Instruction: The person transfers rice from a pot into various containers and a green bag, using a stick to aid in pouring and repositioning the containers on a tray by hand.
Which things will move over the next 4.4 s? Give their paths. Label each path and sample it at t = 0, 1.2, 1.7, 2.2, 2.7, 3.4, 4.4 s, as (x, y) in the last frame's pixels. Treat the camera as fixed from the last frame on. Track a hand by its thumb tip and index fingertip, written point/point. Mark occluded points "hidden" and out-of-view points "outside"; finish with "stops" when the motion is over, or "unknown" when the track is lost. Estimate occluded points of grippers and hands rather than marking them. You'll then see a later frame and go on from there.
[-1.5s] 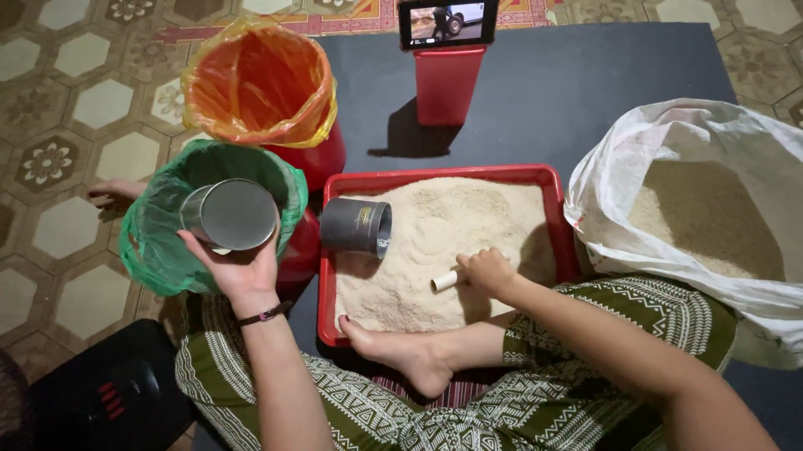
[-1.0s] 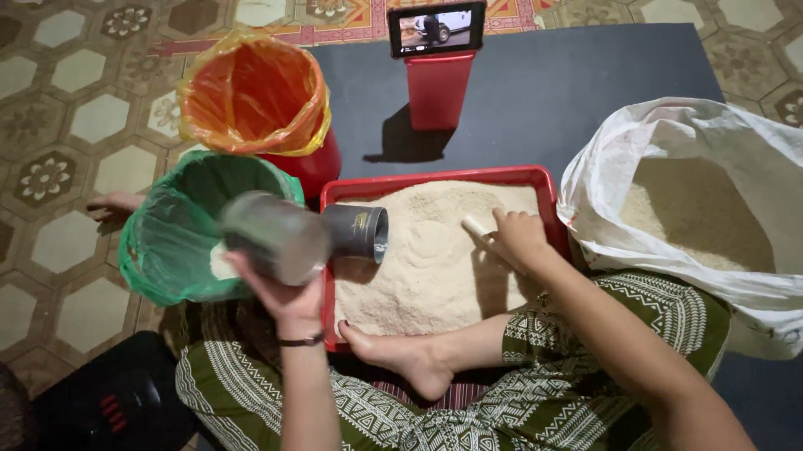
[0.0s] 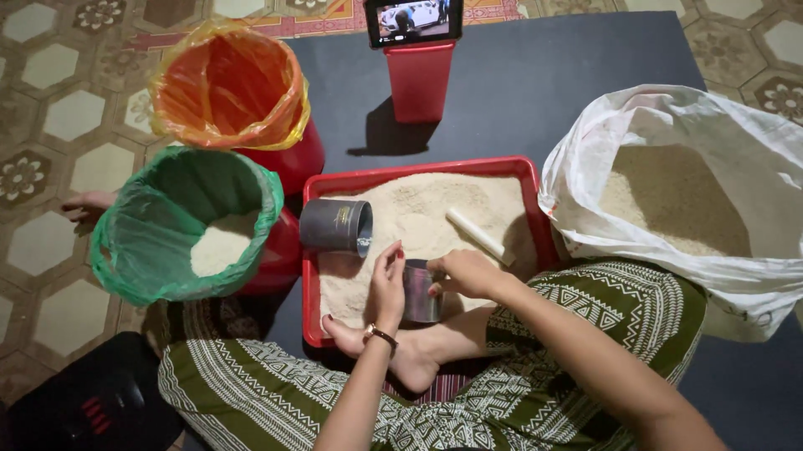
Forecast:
shiny metal cup: (420, 291) (449, 232) (432, 244) (423, 240) (414, 237) (420, 239) (420, 239)
dark gray can with gold lettering: (336, 227) (371, 233) (356, 234) (353, 232) (349, 228) (376, 198) (347, 242)
white stick: (479, 236) (479, 236) (479, 236) (479, 236) (479, 236) (466, 226) (421, 213)
left hand: (401, 253)/(399, 242) (399, 256)/(353, 220) (360, 241)/(316, 235) (352, 238)/(313, 239) (343, 240)/(300, 242) (401, 239)/(353, 192) (374, 252)/(310, 234)
right hand: (429, 292)/(437, 281) (458, 218)/(463, 227) (433, 264)/(430, 267) (429, 261)/(422, 263) (416, 248)/(419, 241) (469, 226)/(475, 224) (441, 222)/(430, 210)

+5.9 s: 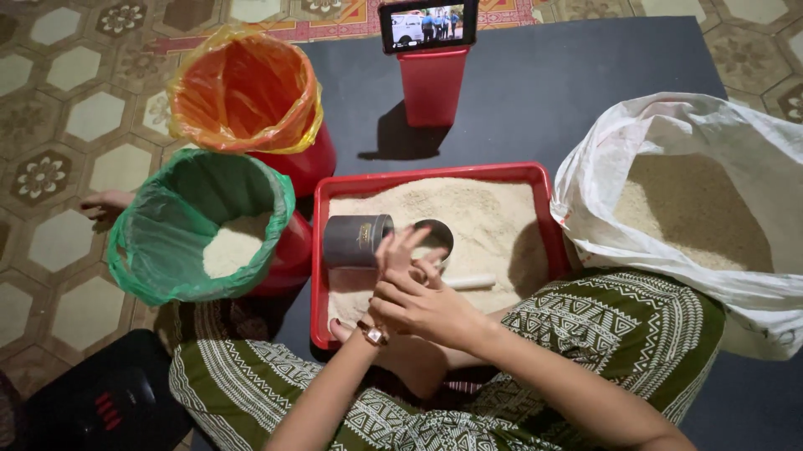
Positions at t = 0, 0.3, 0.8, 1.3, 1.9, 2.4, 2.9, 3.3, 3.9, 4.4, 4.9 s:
shiny metal cup: (432, 241) (432, 241) (432, 241) (432, 241) (432, 241) (422, 248) (300, 214) (213, 217) (221, 211) (396, 231) (437, 225)
left hand: (443, 260)/(436, 236) (473, 283)/(477, 261) (480, 304)/(485, 292) (479, 293)/(495, 286) (459, 260)/(432, 213) (441, 272)/(420, 222) (269, 217)/(259, 202) (159, 226)/(187, 217) (172, 217)/(195, 206) (414, 247)/(347, 200) (352, 203)/(323, 173)
right hand: (404, 321)/(371, 300) (394, 309)/(389, 306) (381, 339)/(378, 329) (385, 337)/(373, 328) (393, 302)/(378, 294) (447, 284)/(425, 238) (463, 273)/(453, 239) (462, 274)/(456, 242) (460, 273)/(454, 240) (443, 258)/(433, 192) (451, 247)/(451, 241)

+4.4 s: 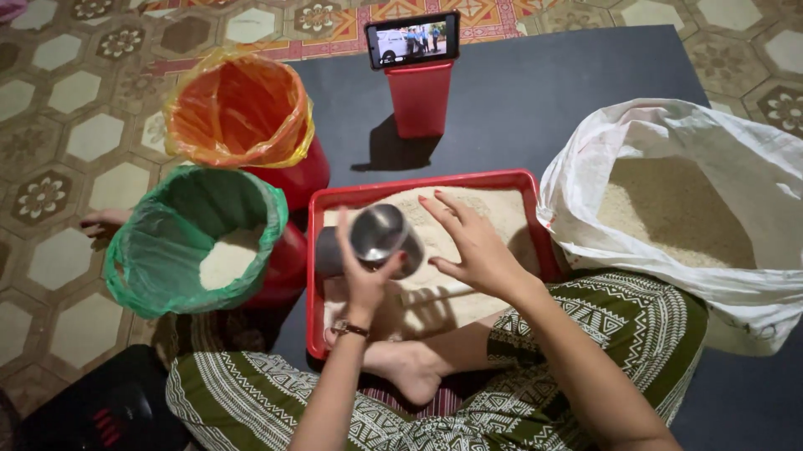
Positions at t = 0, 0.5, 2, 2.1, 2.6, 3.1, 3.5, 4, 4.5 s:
shiny metal cup: (384, 239) (428, 232) (475, 206) (477, 205) (453, 217) (437, 220) (415, 238) stops
dark gray can with gold lettering: (331, 252) (331, 252) (344, 235) (341, 234) (345, 234) (350, 233) (341, 224) (357, 210) (358, 207)
left hand: (404, 254)/(338, 211) (342, 214)/(313, 185) (378, 245)/(331, 225) (380, 249)/(328, 225) (389, 251)/(335, 223) (386, 243)/(326, 221) (367, 232)/(307, 219) (405, 245)/(356, 201) (401, 244)/(368, 207)
right hand: (432, 264)/(420, 201) (443, 254)/(443, 248) (481, 215)/(485, 213) (482, 214)/(486, 212) (465, 218)/(465, 223) (450, 224)/(450, 226) (432, 261)/(429, 261) (452, 276)/(458, 262) (444, 281)/(442, 269)

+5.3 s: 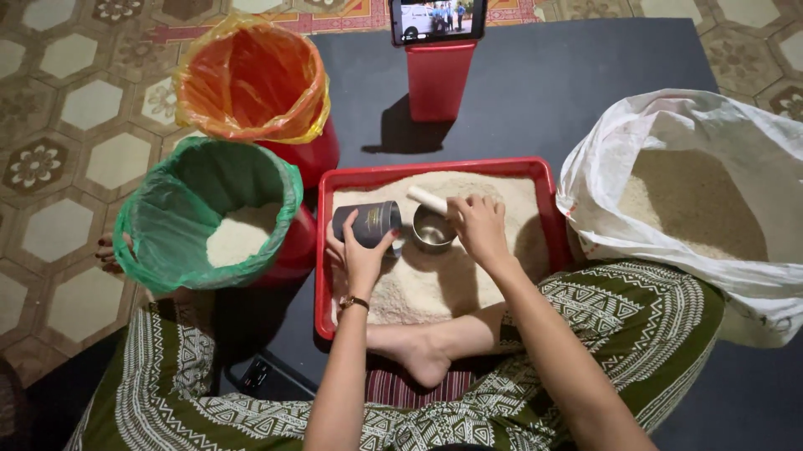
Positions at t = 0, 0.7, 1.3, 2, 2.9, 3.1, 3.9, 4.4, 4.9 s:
shiny metal cup: (433, 228) (433, 225) (435, 222) (328, 205) (237, 216) (236, 216) (311, 203) (428, 231) (473, 212)
white stick: (438, 204) (424, 273) stops
left hand: (394, 230)/(357, 210) (371, 224)/(355, 212) (413, 236)/(384, 208) (346, 212)/(292, 205) (192, 234)/(219, 210) (193, 235)/(224, 206) (297, 210)/(304, 214) (419, 235)/(395, 204) (398, 243)/(342, 210)
right hand: (451, 222)/(448, 206) (438, 258)/(433, 242) (439, 235)/(440, 228) (447, 257)/(448, 234) (441, 278)/(445, 269) (433, 282)/(441, 271) (443, 235)/(446, 204) (452, 228)/(453, 233) (479, 213)/(481, 218)

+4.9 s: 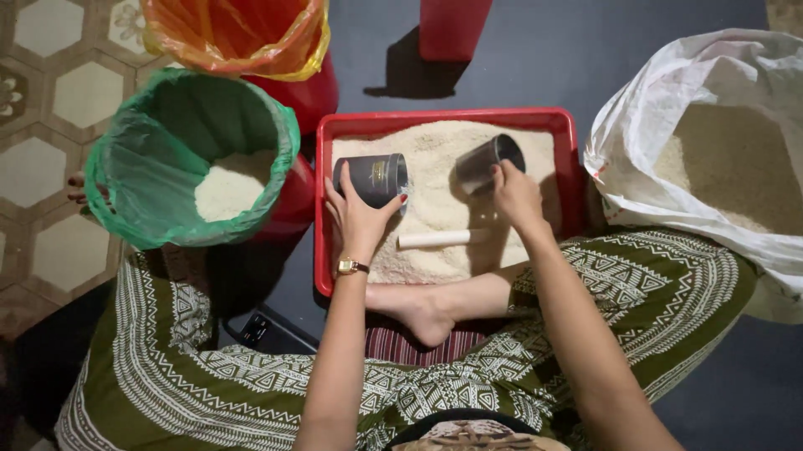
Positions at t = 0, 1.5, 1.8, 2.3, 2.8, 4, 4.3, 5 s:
shiny metal cup: (488, 167) (442, 199) stops
dark gray can with gold lettering: (370, 182) (370, 172) (368, 174) (374, 157) (410, 157) (364, 183) (363, 187) (361, 190)
white stick: (443, 238) (443, 238) (443, 238) (446, 241) (448, 244) (457, 177) (452, 174) (463, 236)
left hand: (406, 198)/(345, 160) (382, 182)/(320, 167) (378, 183)/(318, 170) (398, 185)/(328, 140) (423, 203)/(404, 151) (392, 201)/(345, 159) (393, 204)/(351, 169) (408, 201)/(382, 173)
right hand: (494, 168)/(494, 173) (451, 222)/(454, 229) (442, 222)/(440, 212) (441, 255)/(436, 239) (437, 238)/(432, 236) (464, 191)/(461, 175) (458, 183)/(454, 168) (467, 229)/(463, 201)

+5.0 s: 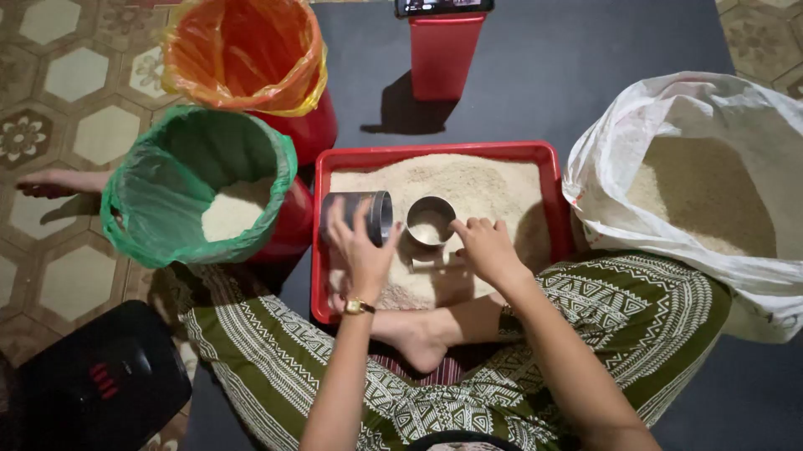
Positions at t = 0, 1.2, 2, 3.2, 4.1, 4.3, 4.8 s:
shiny metal cup: (429, 223) (200, 144) (439, 213) (481, 195) (468, 208) (459, 208) (432, 216)
left hand: (400, 228)/(376, 202) (157, 174)/(206, 162) (444, 239)/(429, 235) (396, 226)/(349, 201) (348, 211)/(324, 219) stops
right hand: (459, 255)/(455, 229) (454, 246)/(457, 236) (472, 227)/(479, 194) (479, 202)/(484, 208) (466, 219)/(465, 219) (455, 230)/(453, 228) (443, 245)/(433, 242)

